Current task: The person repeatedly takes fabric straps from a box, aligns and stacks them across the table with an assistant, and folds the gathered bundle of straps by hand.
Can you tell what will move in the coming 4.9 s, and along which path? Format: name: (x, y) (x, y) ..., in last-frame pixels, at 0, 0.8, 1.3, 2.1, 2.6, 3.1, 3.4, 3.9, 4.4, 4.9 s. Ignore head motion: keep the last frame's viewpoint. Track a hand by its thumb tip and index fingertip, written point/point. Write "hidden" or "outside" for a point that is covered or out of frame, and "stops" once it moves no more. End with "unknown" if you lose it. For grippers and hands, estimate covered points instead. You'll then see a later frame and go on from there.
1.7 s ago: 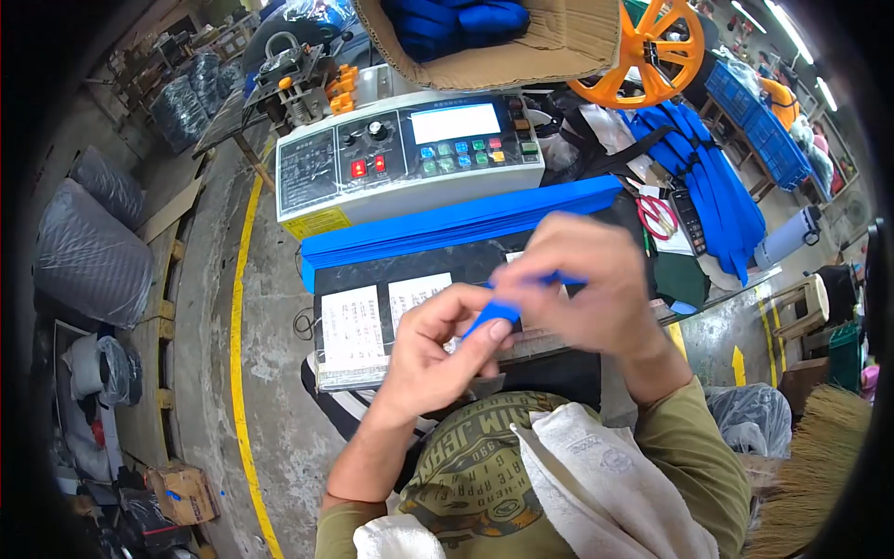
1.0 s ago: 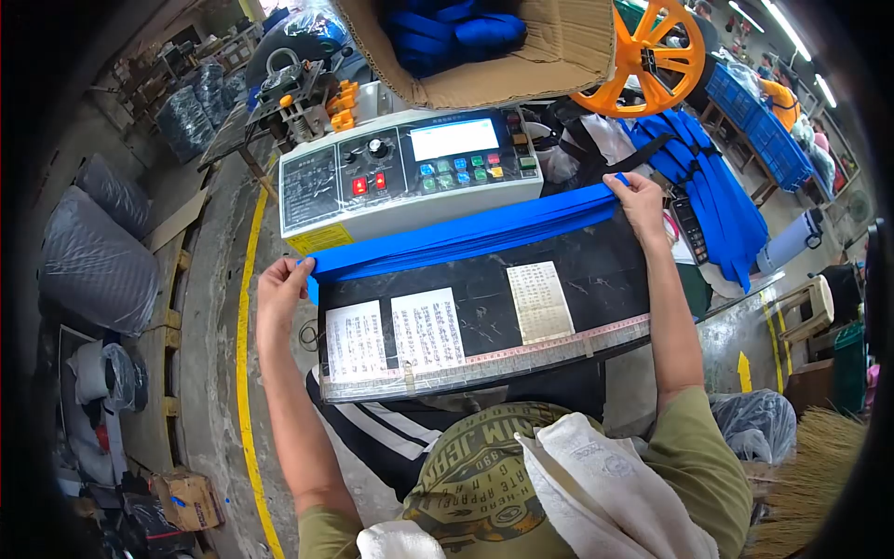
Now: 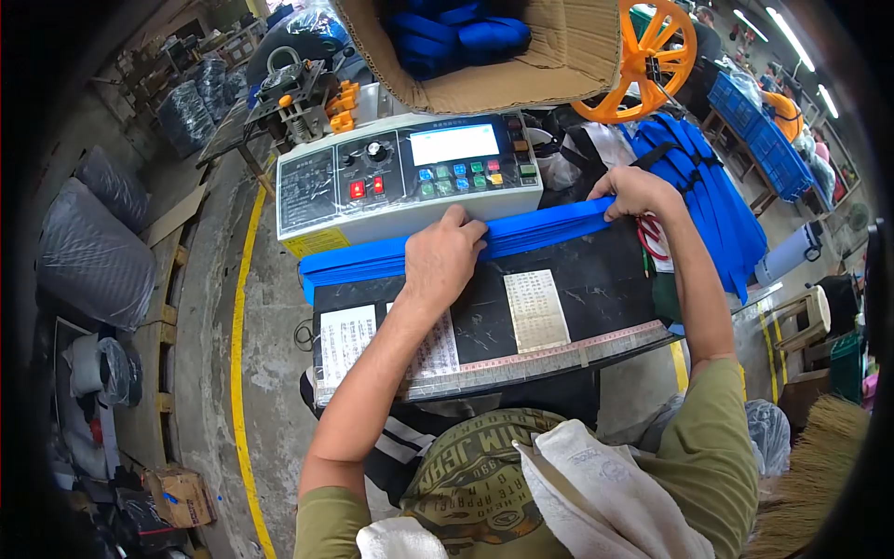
blue fabric strap: (492, 229) (465, 237) (456, 238) hidden hidden hidden hidden hidden hidden hidden
blue fabric strap: hidden hidden hidden (377, 200) (446, 310) (483, 339) (513, 278) (460, 235) stops
left hand: (482, 246)/(479, 230) (344, 266)/(342, 258) (315, 273)/(307, 258) (375, 295)/(434, 276) (302, 319)/(310, 318) (478, 343)/(488, 333) (411, 359)/(414, 354) (305, 260)/(300, 275) (312, 271)/(293, 259) (306, 276)/(299, 264)
right hand: (612, 222)/(592, 202) (612, 222)/(590, 205) (603, 203)/(592, 177) (447, 248)/(437, 232) (601, 299)/(602, 296) (499, 347)/(491, 314) (648, 162)/(644, 163) (608, 185)/(609, 189) (611, 201)/(609, 166) (614, 221)/(594, 200)

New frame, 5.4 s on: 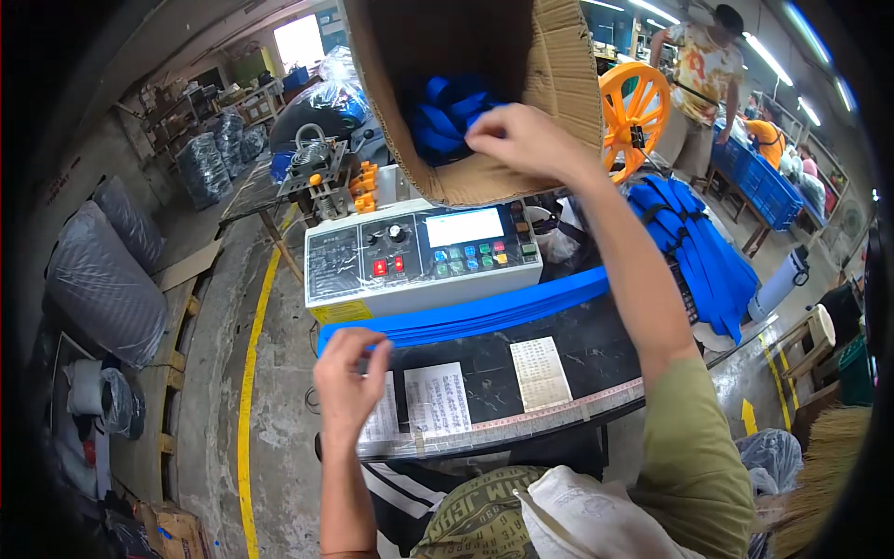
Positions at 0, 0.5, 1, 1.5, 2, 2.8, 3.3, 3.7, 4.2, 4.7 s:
blue fabric strap: hidden (450, 166) (529, 356) (465, 375) (470, 381) (516, 376) (466, 307) stops
left hand: (383, 345)/(379, 340) (410, 342)/(399, 329) (402, 429)/(401, 438) (334, 416)/(331, 419) (464, 399)/(452, 384) (416, 431)/(416, 429) (321, 327)/(319, 338) (323, 321)/(322, 333) (339, 342)/(323, 325) (325, 342)/(317, 329)
right hand: (472, 144)/(475, 139) (442, 215)/(438, 206) (646, 276)/(636, 276) (603, 319)/(605, 318) (509, 428)/(511, 423) (614, 304)/(605, 302) (597, 262)/(598, 268) (603, 263)/(609, 263) (605, 285)/(596, 247) (608, 279)/(597, 255)

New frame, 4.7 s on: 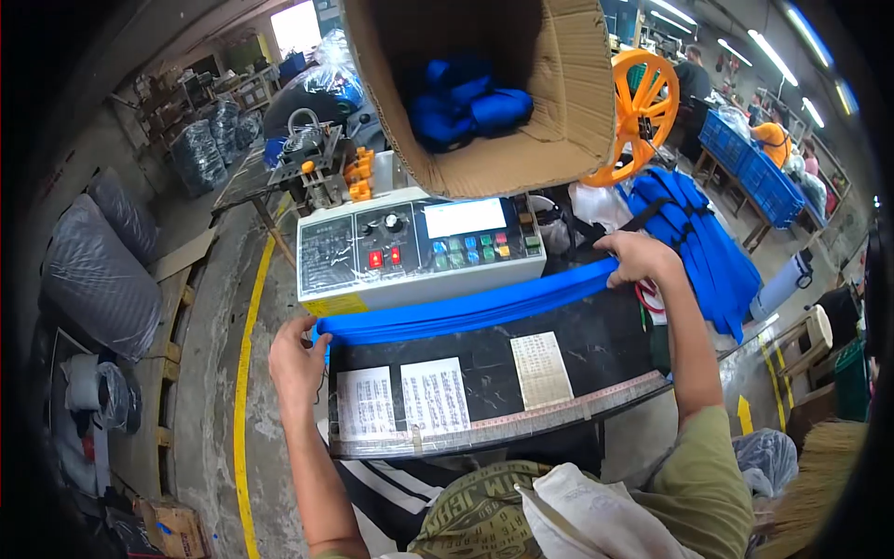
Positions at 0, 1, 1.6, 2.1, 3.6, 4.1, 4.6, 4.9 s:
blue fabric strap: (468, 305) (446, 321) hidden hidden hidden hidden hidden hidden
blue fabric strap: hidden (401, 339) (515, 344) (467, 301) (474, 304) hidden hidden hidden
blue fabric strap: hidden hidden hidden hidden hidden (436, 142) (449, 270) (504, 354)
left hand: (318, 336)/(310, 323) (401, 376)/(439, 364) (417, 409)/(417, 411) (321, 325)/(316, 333) (363, 337)/(354, 330) (428, 368)/(422, 356) (470, 391)/(461, 388) (431, 448)/(425, 451)
right hand: (612, 274)/(602, 248) (480, 398)/(468, 378) (600, 264)/(579, 264) (619, 249)/(618, 253) (511, 170)/(509, 160) (433, 149)/(443, 146) (467, 338)/(464, 342) (544, 296)/(526, 298)

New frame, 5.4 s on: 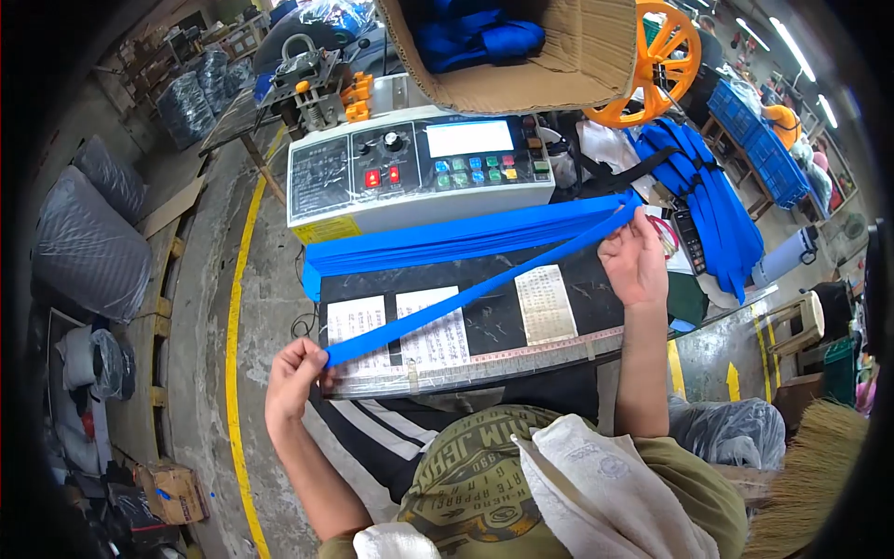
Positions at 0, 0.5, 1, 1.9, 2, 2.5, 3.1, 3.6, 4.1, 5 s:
blue fabric strap: (475, 292) (480, 267) (479, 232) (481, 248) (470, 260) (434, 282) (422, 284) (486, 225) stops
left hand: (324, 355)/(320, 360) (310, 287)/(311, 293) (308, 243)/(309, 249) (310, 247)/(309, 255) (310, 246)/(308, 256) (308, 247)/(306, 259) (310, 248)/(307, 261) (310, 248)/(307, 261) (308, 249)/(306, 261) (306, 247)/(299, 253)
right hand: (640, 207)/(628, 206) (640, 226)/(648, 210) (626, 196)/(631, 188) (620, 200)/(618, 193) (629, 192)/(625, 184) (493, 283)/(492, 253) (472, 316)/(457, 295) (622, 196)/(622, 199) (612, 201)/(618, 201) (621, 210)/(614, 201)

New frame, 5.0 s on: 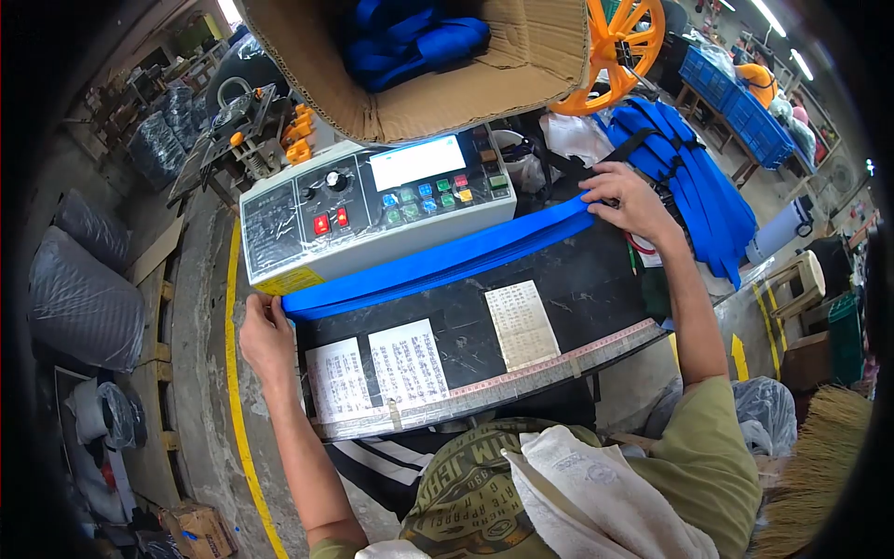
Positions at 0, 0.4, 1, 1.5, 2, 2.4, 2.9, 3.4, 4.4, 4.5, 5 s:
blue fabric strap: (439, 261) (438, 258) (438, 270) (466, 276) (468, 275) (463, 345) (417, 346) stops
blue fabric strap: hidden hidden hidden hidden hidden hidden (431, 43) (419, 12) (430, 260) stops
left hand: (273, 299)/(267, 305) (273, 301)/(267, 304) (385, 292)/(370, 282) (460, 288)/(453, 276) (449, 281)/(445, 276) (452, 352)/(455, 345) (453, 373)/(455, 360) (365, 361)/(360, 345) (289, 303)/(281, 305) (287, 297)/(279, 302) (277, 305)/(272, 302)
right hand: (596, 211)/(588, 202) (594, 212)/(586, 201) (593, 212)/(585, 200) (594, 212)/(586, 200) (598, 205)/(596, 198) (589, 237)/(594, 236) (442, 46)/(458, 38) (439, 1)/outside (584, 191)/(578, 186) (581, 192)/(577, 183) (539, 143)/(542, 124)

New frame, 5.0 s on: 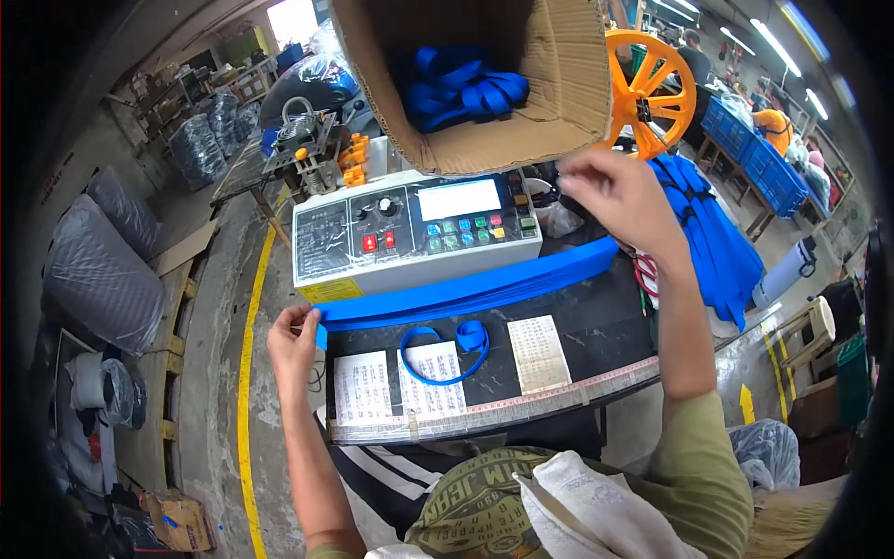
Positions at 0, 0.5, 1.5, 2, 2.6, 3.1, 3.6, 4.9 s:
blue fabric strap: hidden (472, 68) (459, 285) (464, 286) (462, 291) hidden hidden hidden
blue fabric strap: hidden hidden hidden hidden (475, 95) (403, 412) (460, 287) (465, 287)
left hand: (315, 310)/(309, 308) (312, 318)/(303, 303) (314, 308)/(310, 319) (312, 302)/(306, 314) (357, 335)/(352, 333) (412, 437)/(398, 416) (311, 314)/(305, 324) (348, 375)/(341, 377)
right hand: (565, 190)/(568, 174) (483, 70)/(497, 66) (602, 237)/(598, 238) (603, 233)/(608, 223) (481, 111)/(491, 102) (474, 403)/(457, 382) (602, 240)/(599, 238) (563, 326)/(562, 324)

